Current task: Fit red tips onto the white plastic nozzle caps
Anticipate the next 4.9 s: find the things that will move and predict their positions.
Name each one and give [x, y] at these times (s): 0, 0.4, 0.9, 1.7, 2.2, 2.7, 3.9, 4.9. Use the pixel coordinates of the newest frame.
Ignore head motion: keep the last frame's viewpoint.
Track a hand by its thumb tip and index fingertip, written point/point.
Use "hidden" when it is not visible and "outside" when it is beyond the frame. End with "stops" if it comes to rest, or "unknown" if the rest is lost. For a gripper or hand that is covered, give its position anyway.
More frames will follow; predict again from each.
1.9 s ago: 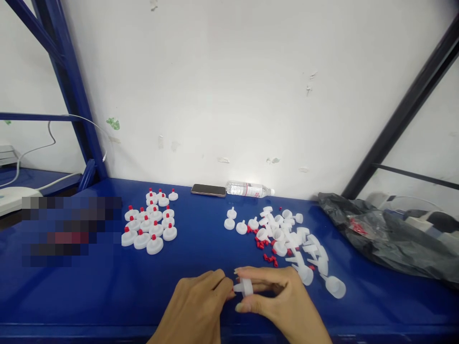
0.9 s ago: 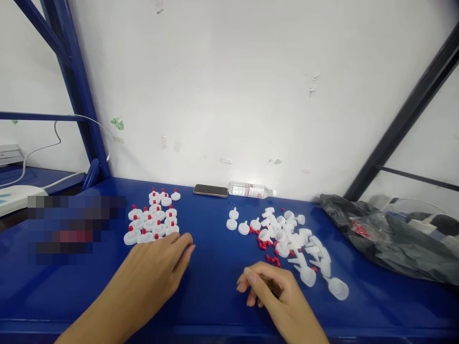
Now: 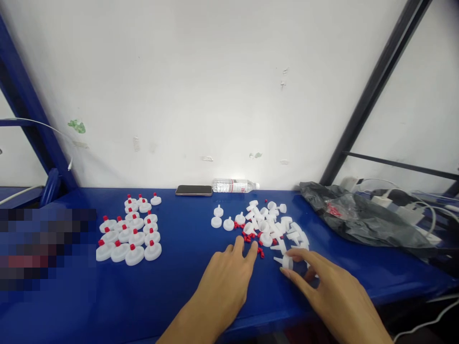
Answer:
white nozzle cap: [286, 262] [280, 266] [265, 271] [228, 262] [228, 263] [229, 264] [226, 275] [223, 293]
small red tip: hidden hidden hidden [208, 241] hidden hidden [211, 271] [214, 286]
left hand: [238, 268]/[254, 244] [245, 266]/[253, 261] [219, 257]/[224, 261] [193, 248]/[200, 248] [198, 230]/[200, 224] [196, 228]/[200, 231] [214, 266]/[215, 271] [209, 282]/[210, 311]
right hand: [286, 266]/[286, 255] [281, 272]/[278, 261] [266, 277]/[262, 267] [229, 267]/[225, 259] [230, 268]/[227, 259] [230, 269]/[226, 261] [223, 282]/[226, 272] [219, 307]/[225, 294]

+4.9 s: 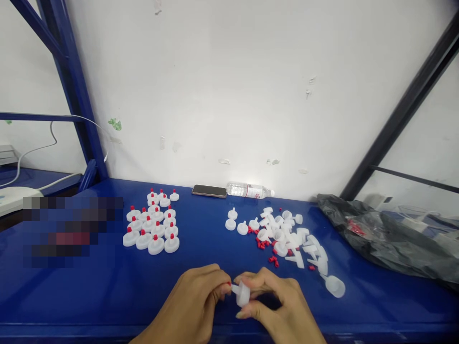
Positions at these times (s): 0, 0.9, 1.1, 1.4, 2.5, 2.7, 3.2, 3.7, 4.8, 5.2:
white nozzle cap: [242, 293] [181, 269] [161, 260] [157, 240] hidden hidden hidden hidden hidden hidden
small red tip: [229, 286] [176, 260] [158, 251] [155, 232] hidden hidden hidden hidden hidden hidden
white nozzle cap: [334, 286] [334, 286] [334, 286] [334, 286] [334, 286] [334, 286] [334, 286] [335, 285] [306, 286] [295, 291]
left hand: [227, 280]/[225, 309] [177, 259]/[176, 271] [161, 251]/[159, 259] [156, 234]/[155, 236] [182, 248]/[189, 243] [195, 258]/[206, 256] [257, 267]/[263, 257] [266, 268]/[269, 268] [281, 286]/[289, 274] [276, 285]/[279, 284]
right hand: [234, 307]/[241, 295] [239, 285]/[233, 274] [239, 285]/[234, 286] [239, 285]/[235, 294] [240, 286]/[235, 295] [249, 277]/[243, 288] [333, 265]/[334, 260] [327, 283]/[331, 276] [301, 285]/[296, 277] [289, 296]/[285, 283]

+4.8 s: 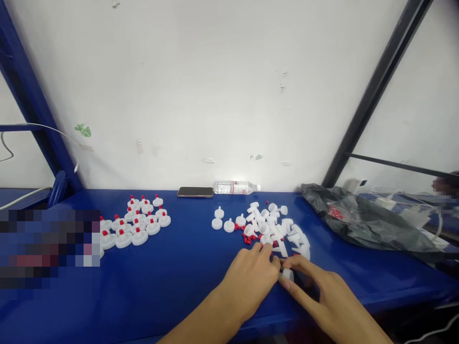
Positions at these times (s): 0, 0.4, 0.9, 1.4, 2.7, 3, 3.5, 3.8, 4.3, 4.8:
white nozzle cap: [288, 275] [278, 282] [225, 257] [223, 274] [223, 284] [223, 285] [220, 279] [210, 278] [181, 256] [155, 243]
small red tip: hidden hidden [198, 259] [204, 275] [210, 283] [210, 286] [207, 273] [203, 267] [178, 250] [154, 235]
left hand: [267, 278]/[275, 265] [262, 278]/[265, 276] [195, 263]/[202, 263] [211, 275]/[218, 278] [209, 280]/[203, 307] [207, 280]/[206, 307] [216, 271]/[220, 281] [212, 266]/[211, 279] [175, 254]/[184, 236] [189, 264]/[190, 244]
right hand: [284, 275]/[280, 268] [273, 287]/[270, 275] [226, 266]/[220, 252] [220, 280]/[217, 268] [215, 296]/[219, 280] [215, 298]/[221, 281] [216, 286]/[216, 276] [218, 286]/[213, 269] [220, 279]/[214, 274] [221, 279]/[214, 275]

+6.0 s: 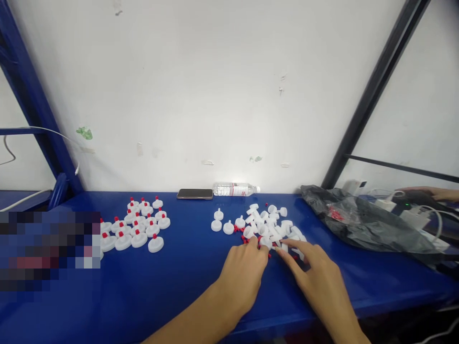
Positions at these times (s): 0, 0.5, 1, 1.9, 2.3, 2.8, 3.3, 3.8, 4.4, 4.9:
white nozzle cap: [283, 248] [284, 248] [238, 264] [228, 284] [226, 291] [226, 291] [228, 291] [232, 297] [232, 302] [225, 286]
small red tip: hidden hidden [202, 275] [210, 286] [211, 292] hidden hidden hidden hidden [217, 278]
left hand: [256, 262]/[263, 259] [236, 266]/[241, 271] [205, 275]/[211, 277] [214, 290]/[222, 286] [216, 296]/[222, 290] [217, 287]/[208, 303] [208, 297]/[219, 291] [207, 307]/[223, 302] [221, 317]/[226, 305] [213, 279]/[218, 296]
right hand: [279, 250]/[282, 243] [282, 250]/[286, 246] [233, 268]/[232, 256] [225, 299]/[222, 282] [226, 302]/[216, 283] [226, 309]/[222, 283] [229, 308]/[226, 286] [235, 307]/[228, 289] [234, 312]/[225, 297] [228, 299]/[221, 271]

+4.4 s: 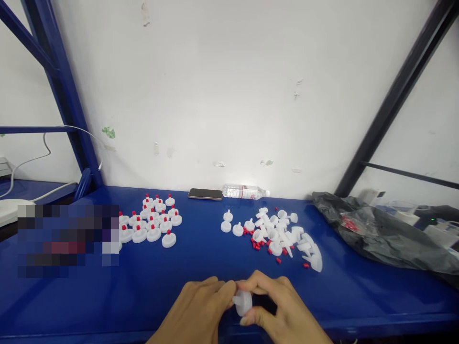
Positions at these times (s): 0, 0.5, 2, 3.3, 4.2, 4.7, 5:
white nozzle cap: [243, 302] [237, 285] hidden [149, 249] stops
small red tip: hidden [229, 277] hidden [147, 241] stops
left hand: [231, 316]/[236, 304] [226, 277]/[229, 295] unknown
right hand: [244, 313]/[236, 297] [239, 299]/[232, 271] [239, 291]/[231, 286] [240, 290]/[231, 289] [317, 257]/[321, 256] [311, 256]/[316, 255] [316, 257]/[321, 257]

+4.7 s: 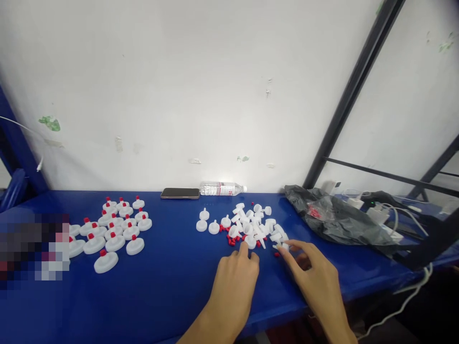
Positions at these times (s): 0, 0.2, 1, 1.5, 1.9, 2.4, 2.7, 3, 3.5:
white nozzle cap: [283, 247] [286, 246] [219, 276] [216, 291] [217, 293] [217, 299] [214, 293] [213, 291] [209, 292]
left hand: [241, 277]/[252, 264] [242, 265]/[249, 261] [199, 283]/[206, 284] [204, 294]/[213, 291] [201, 293]/[198, 312] [201, 298]/[201, 321] [206, 288]/[212, 298] [206, 285]/[211, 293] [206, 286]/[210, 289]
right hand: [281, 247]/[286, 245] [285, 247]/[289, 246] [213, 283]/[213, 269] [212, 312]/[210, 283] [211, 314]/[218, 295] [209, 322]/[220, 298] [211, 305]/[212, 288] [212, 297]/[212, 276] [210, 295]/[207, 286]

